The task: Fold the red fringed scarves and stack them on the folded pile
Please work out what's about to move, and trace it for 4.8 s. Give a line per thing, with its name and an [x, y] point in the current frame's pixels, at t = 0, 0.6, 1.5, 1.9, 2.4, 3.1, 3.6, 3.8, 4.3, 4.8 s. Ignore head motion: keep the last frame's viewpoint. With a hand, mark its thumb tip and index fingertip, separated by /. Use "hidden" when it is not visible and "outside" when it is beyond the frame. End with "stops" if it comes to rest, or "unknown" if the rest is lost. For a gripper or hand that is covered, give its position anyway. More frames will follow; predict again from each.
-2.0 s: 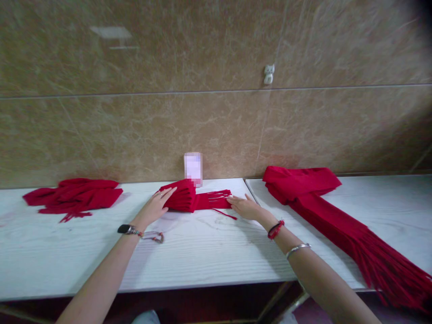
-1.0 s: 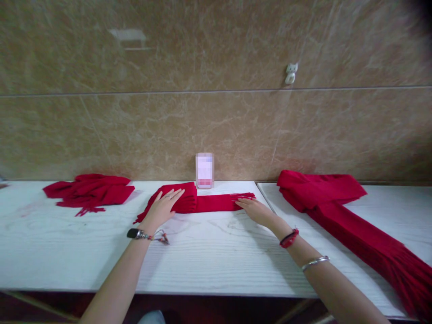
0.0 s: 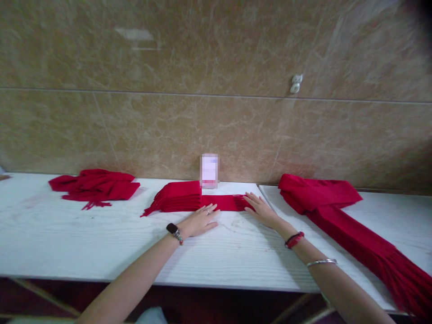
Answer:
stack of folded red scarves: [177, 196] [177, 196] [171, 196] [145, 200] [133, 204] [131, 204] [130, 207] [129, 207] [128, 206] [129, 209]
red fringed scarf: [227, 202] [227, 202] [224, 206] [223, 211] [217, 214] stops
left hand: [217, 225]/[221, 212] [219, 223]/[225, 211] [185, 201]/[197, 195] [160, 204]/[173, 199] [173, 210]/[177, 200] [165, 189]/[160, 183] [159, 195]/[154, 191] [159, 195]/[154, 191] [159, 196]/[153, 191] [203, 209]/[203, 199]
right hand: [246, 209]/[242, 198] [231, 203]/[228, 193] [233, 208]/[230, 199] [254, 215]/[247, 209] [248, 215]/[242, 202] [241, 212]/[236, 202] [160, 213]/[162, 204] [175, 215]/[175, 205] [259, 216]/[253, 213] [217, 212]/[215, 201]

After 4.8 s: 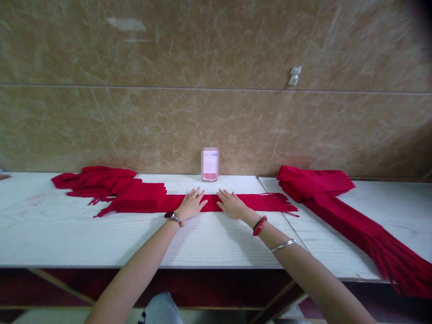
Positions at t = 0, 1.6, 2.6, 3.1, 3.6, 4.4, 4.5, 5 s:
red fringed scarf: hidden hidden [134, 192] [131, 196] [162, 197] [169, 199] [173, 197] [212, 199]
left hand: [206, 201]/[205, 192] [206, 199]/[208, 191] [124, 201]/[122, 199] [116, 188]/[120, 185] [145, 186]/[149, 183] [132, 184]/[134, 180] [129, 188]/[131, 183] [130, 203]/[133, 196]
right hand: [219, 203]/[217, 194] [254, 194]/[251, 189] [130, 203]/[131, 197] [134, 191]/[133, 195] [178, 185]/[172, 183] [187, 195]/[184, 193] [189, 192]/[187, 189] [245, 188]/[242, 184]

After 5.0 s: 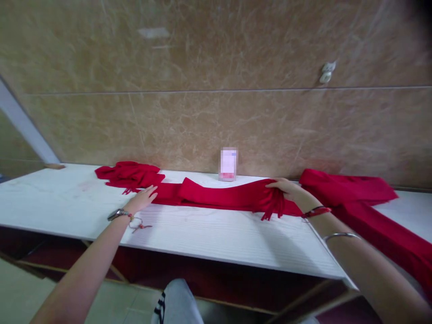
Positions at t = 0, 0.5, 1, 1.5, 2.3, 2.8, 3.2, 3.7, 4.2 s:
red fringed scarf: [229, 196] [222, 197] [217, 196] [211, 196] [212, 195] stops
left hand: [156, 194]/[157, 188] [160, 183]/[158, 184] [233, 199]/[234, 191] [251, 208]/[253, 195] [248, 198]/[252, 196] [248, 198]/[251, 196] [251, 206]/[256, 201] [249, 203]/[252, 203] [245, 198]/[249, 197]
right hand: [264, 188]/[261, 184] [283, 197]/[278, 190] [302, 196]/[292, 184] [274, 210]/[267, 193] [267, 201]/[264, 197] [306, 201]/[291, 196] [303, 210]/[288, 196] [285, 207]/[278, 205] [288, 202]/[280, 203]

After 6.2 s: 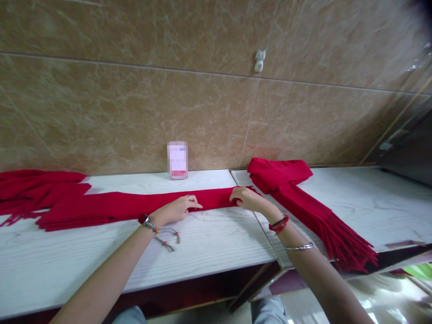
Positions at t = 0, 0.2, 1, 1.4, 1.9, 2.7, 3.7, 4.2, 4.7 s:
left hand: [186, 209]/[204, 209] [192, 211]/[203, 211] [199, 211]/[207, 208] [193, 206]/[196, 195] stops
right hand: [238, 200]/[229, 204] [238, 201]/[230, 206] [223, 209]/[219, 200] [228, 194]/[223, 185] [215, 204]/[209, 201] [222, 200]/[222, 201] [241, 190]/[242, 189] [234, 200]/[232, 197] [240, 200]/[237, 201]

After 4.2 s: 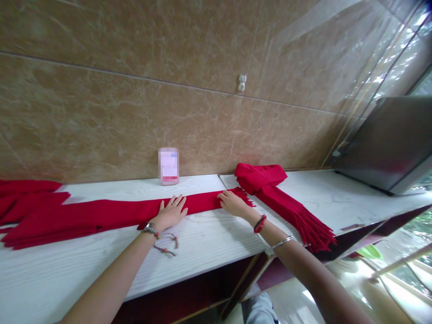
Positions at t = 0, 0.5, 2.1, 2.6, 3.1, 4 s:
red fringed scarf: [150, 210] [149, 211] hidden [152, 210] [156, 208] [160, 207]
left hand: [186, 209]/[186, 199] [185, 208]/[185, 198] [186, 209]/[186, 199] [186, 210]/[186, 199] [189, 210]/[194, 208] [187, 208]/[190, 210]

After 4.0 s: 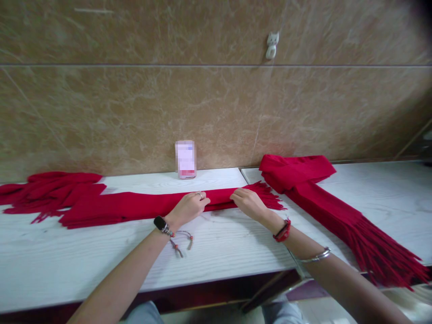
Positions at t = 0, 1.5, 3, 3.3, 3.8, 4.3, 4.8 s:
red fringed scarf: [176, 202] [174, 204] [164, 211] [164, 211] [164, 211] [164, 211] [174, 209]
left hand: [203, 204]/[206, 206] [211, 208]/[213, 211] [209, 209]/[208, 198] [209, 211]/[205, 198] [210, 210]/[208, 197] [170, 216]/[176, 203] [166, 212]/[174, 209]
right hand: [235, 199]/[232, 203] [245, 202]/[244, 203] [234, 199]/[229, 189] [220, 204]/[217, 194] [218, 201]/[213, 191] [214, 205]/[208, 195] [209, 210]/[203, 206]

